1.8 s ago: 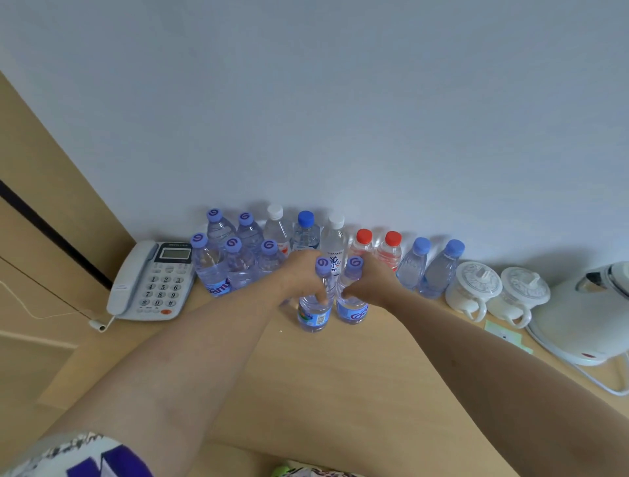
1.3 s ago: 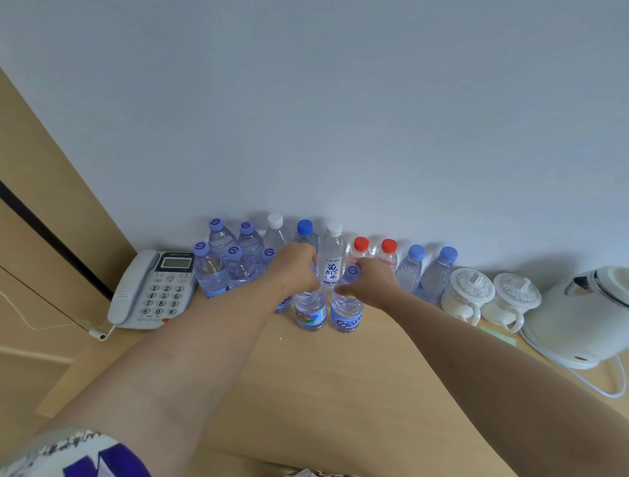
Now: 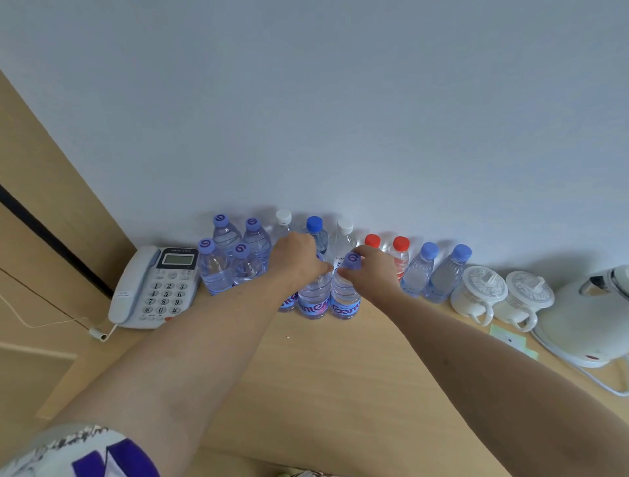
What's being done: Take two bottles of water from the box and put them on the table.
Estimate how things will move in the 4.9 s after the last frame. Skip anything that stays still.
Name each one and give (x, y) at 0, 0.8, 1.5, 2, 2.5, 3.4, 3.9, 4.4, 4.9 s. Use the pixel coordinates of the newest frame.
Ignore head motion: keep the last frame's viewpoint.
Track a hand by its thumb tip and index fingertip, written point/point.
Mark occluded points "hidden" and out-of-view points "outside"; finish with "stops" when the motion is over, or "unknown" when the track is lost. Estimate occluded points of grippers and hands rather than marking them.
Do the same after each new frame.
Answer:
left hand: (332, 265)/(307, 260) (315, 267)/(307, 259) (321, 264)/(310, 258) (342, 248)/(333, 234) (497, 352)/(504, 314) unknown
right hand: (341, 269)/(349, 261) (341, 268)/(348, 256) (341, 267)/(347, 256) (353, 268)/(368, 244) (507, 380)/(561, 358) unknown

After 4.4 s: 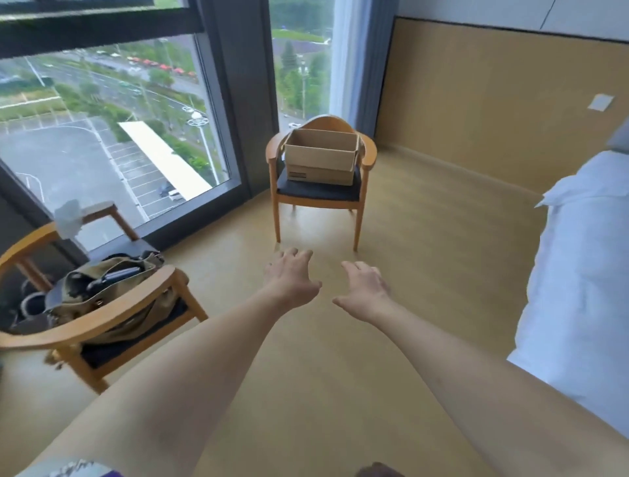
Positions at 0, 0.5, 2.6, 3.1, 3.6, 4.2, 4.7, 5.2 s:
clear water bottle with purple cap: hidden hidden (323, 168) (324, 170) (325, 172) (314, 132) (282, 83) (238, 85)
clear water bottle with purple cap: hidden hidden (338, 161) (338, 164) (339, 160) (328, 140) (302, 98) (258, 89)
left hand: (320, 280)/(308, 252) (319, 195)/(312, 179) (319, 164)/(313, 169) unknown
right hand: (332, 295)/(345, 261) (327, 199)/(337, 185) (331, 163)/(331, 161) (335, 165)/(332, 163) (336, 161)/(334, 159) (326, 142)/(329, 138) (296, 98)/(300, 91) (255, 90)/(249, 80)

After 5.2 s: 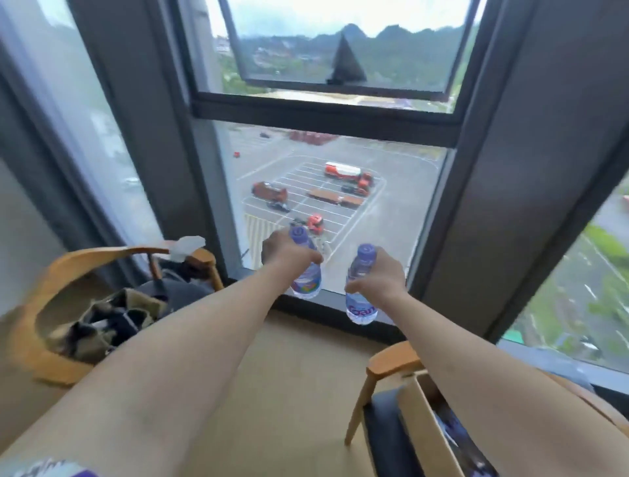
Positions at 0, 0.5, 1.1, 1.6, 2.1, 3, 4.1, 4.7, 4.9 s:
clear water bottle with purple cap: (304, 264) outside hidden hidden hidden hidden hidden hidden hidden
clear water bottle with purple cap: (362, 286) (98, 335) outside hidden hidden hidden hidden hidden hidden
left hand: (322, 257)/(306, 250) outside unknown
right hand: (346, 287)/(361, 262) (57, 358)/(82, 310) outside unknown

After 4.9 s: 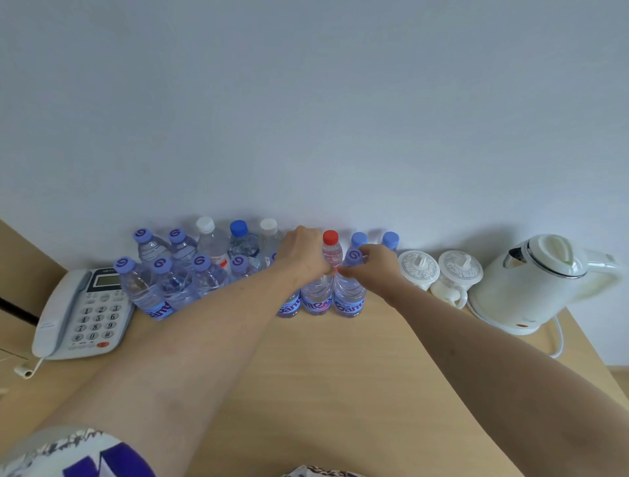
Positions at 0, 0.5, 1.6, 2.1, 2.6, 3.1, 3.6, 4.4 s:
left hand: (335, 270)/(317, 255) (321, 265)/(314, 256) (331, 261)/(320, 245) (468, 363)/(464, 324) unknown
right hand: (341, 268)/(356, 268) (345, 268)/(358, 267) (358, 272)/(372, 246) (488, 414)/(533, 376) unknown

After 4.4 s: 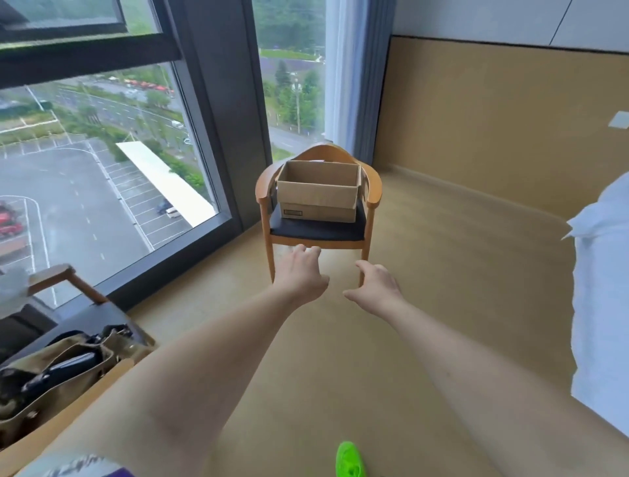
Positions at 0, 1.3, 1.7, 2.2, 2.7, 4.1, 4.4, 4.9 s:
clear water bottle with purple cap: hidden hidden (306, 173) (304, 197) (303, 206) (289, 135) (271, 110) (226, 120)
clear water bottle with purple cap: hidden (340, 198) (340, 198) (340, 197) (342, 205) (311, 144) (293, 119) (252, 123)
left hand: (326, 272)/(318, 249) (300, 167)/(299, 163) (310, 171)/(306, 170) (306, 197)/(303, 196) (307, 208)/(305, 202) (294, 140)/(290, 130) (279, 116)/(269, 107) (240, 119)/(217, 110)
right hand: (342, 290)/(357, 261) (315, 172)/(324, 167) (325, 174)/(331, 172) (327, 195)/(328, 194) (332, 201)/(328, 200) (301, 136)/(309, 130) (284, 113)/(293, 107) (242, 123)/(246, 114)

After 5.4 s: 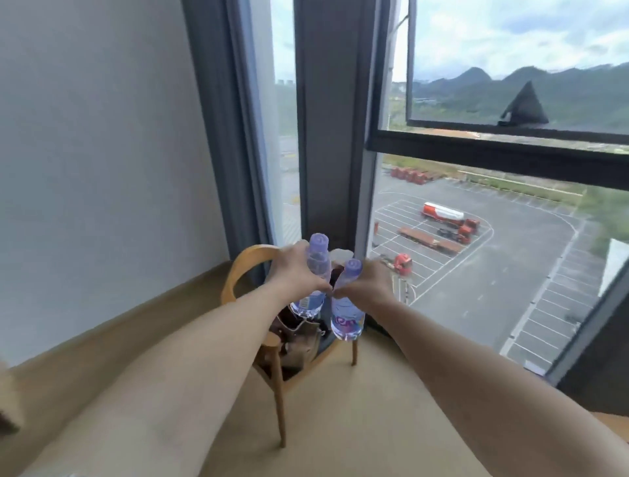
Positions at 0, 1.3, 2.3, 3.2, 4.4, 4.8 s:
clear water bottle with purple cap: (313, 277) outside outside outside outside outside
clear water bottle with purple cap: (348, 301) outside outside outside outside outside
left hand: (333, 287)/(313, 261) outside outside outside outside outside
right hand: (332, 296)/(347, 285) outside outside outside outside outside

